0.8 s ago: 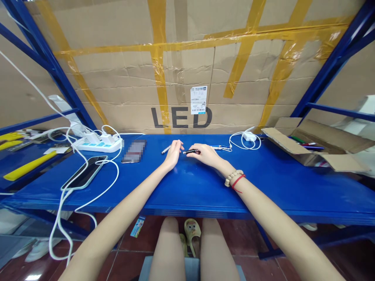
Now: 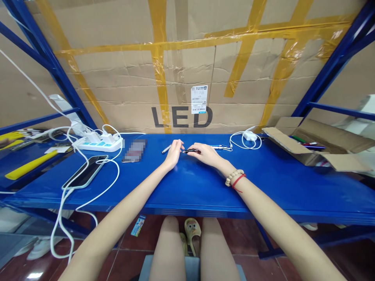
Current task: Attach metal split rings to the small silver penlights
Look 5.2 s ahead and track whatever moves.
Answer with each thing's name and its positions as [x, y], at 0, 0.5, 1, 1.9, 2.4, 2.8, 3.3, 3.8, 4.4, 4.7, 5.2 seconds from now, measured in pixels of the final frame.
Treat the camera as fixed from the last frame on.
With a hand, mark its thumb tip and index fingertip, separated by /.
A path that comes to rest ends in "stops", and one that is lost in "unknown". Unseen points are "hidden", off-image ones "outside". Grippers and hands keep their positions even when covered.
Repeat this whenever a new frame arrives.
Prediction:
black penlight: [193, 151] [193, 152] [193, 152] [180, 147] [180, 148] [168, 151] stops
silver penlight: [217, 147] [217, 147] [217, 147] [210, 146] [208, 147] [205, 149] [195, 155] [191, 155] [190, 151] [192, 149] [194, 145]
left hand: [179, 139]/[183, 144] [180, 139]/[183, 145] [179, 139]/[183, 145] [177, 153]/[177, 150] [179, 150]/[181, 148] [185, 157]/[188, 158] [184, 155]/[188, 152] [187, 154]/[188, 154] [189, 151]/[189, 155] [190, 151]/[190, 152] [184, 143]/[185, 147]
right hand: [188, 153]/[186, 152] [187, 155]/[188, 154] [187, 155]/[188, 153] [206, 150]/[210, 143] [208, 148]/[206, 146] [205, 149]/[205, 147] [193, 156]/[191, 153] [192, 156]/[190, 154] [191, 148]/[190, 152] [190, 148]/[193, 155] [191, 147]/[193, 150]

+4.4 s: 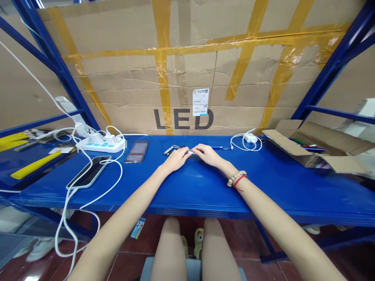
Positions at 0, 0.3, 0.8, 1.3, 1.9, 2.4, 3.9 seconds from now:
left hand: [191, 152]/[190, 156] [192, 152]/[191, 153] [186, 145]/[187, 148] [180, 141]/[185, 147] stops
right hand: [192, 149]/[191, 153] [192, 149]/[194, 156] [193, 148]/[194, 151] [191, 153]/[191, 155] [192, 153]/[190, 154] [191, 154]/[190, 155] [191, 157]/[192, 158]

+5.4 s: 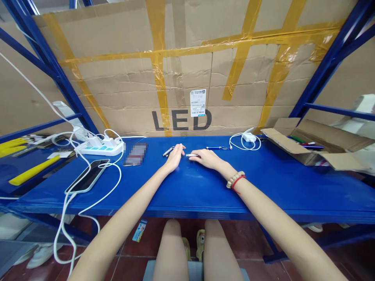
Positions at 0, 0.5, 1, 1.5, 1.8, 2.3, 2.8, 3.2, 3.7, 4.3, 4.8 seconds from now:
left hand: [180, 143]/[185, 150] [181, 144]/[186, 150] [181, 144]/[186, 150] [181, 144]/[186, 150] [181, 144]/[186, 150] [181, 144]/[186, 150] [181, 144]/[186, 150] [181, 144]/[186, 150] [181, 144]/[186, 151] [183, 145]/[186, 151] [184, 157]/[185, 154]
right hand: [190, 158]/[191, 159] [189, 158]/[192, 160] [190, 159]/[190, 160] [189, 159]/[190, 159] [189, 158]/[188, 158] [189, 159]/[189, 160] [189, 158]/[190, 160] [190, 157]/[189, 159] [189, 158]/[190, 160] [191, 153]/[190, 158] [195, 153]/[195, 144]

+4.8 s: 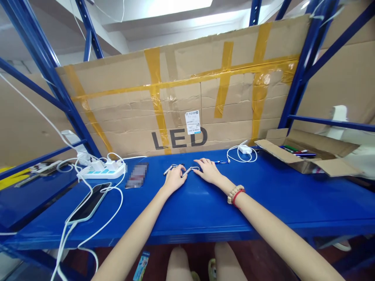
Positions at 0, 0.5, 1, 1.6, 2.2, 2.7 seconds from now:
silver penlight: [187, 170] [179, 167] hidden hidden hidden hidden
blue penlight: [216, 162] [198, 167] [188, 170] [189, 171] [186, 170] [191, 170]
left hand: [185, 174]/[186, 171] [177, 171]/[180, 167] [181, 166]/[183, 171] [181, 165]/[183, 172] [185, 166]/[182, 172] [187, 166]/[183, 169]
right hand: [195, 170]/[194, 161] [200, 169]/[200, 167] [189, 169]/[189, 173] [191, 171]/[189, 170] [187, 170]/[186, 174] [187, 170]/[185, 170]

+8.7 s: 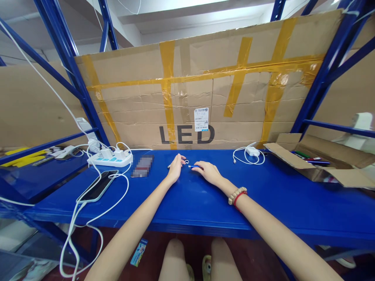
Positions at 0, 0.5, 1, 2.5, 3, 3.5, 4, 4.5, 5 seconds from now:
blue penlight: [196, 166] [196, 167] [196, 168] [194, 168] [192, 168] [195, 168] [202, 165] [208, 163] [214, 161]
silver penlight: [169, 165] [169, 165] [169, 165] [169, 165] [177, 164] [184, 163] [193, 162] [202, 160] [211, 159]
left hand: [179, 153]/[185, 159] [179, 153]/[185, 159] [179, 153]/[186, 159] [190, 162]/[190, 163] [188, 170]/[185, 170] [185, 166]/[180, 160] [201, 167]/[208, 164] [208, 164]/[210, 159] [202, 163]/[203, 158]
right hand: [192, 167]/[193, 169] [191, 168]/[194, 171] [190, 170]/[193, 171] [194, 171]/[189, 167] [197, 169]/[193, 166] [196, 169]/[194, 164] [202, 160]/[197, 158] [210, 161]/[210, 158] [213, 163]/[212, 159]

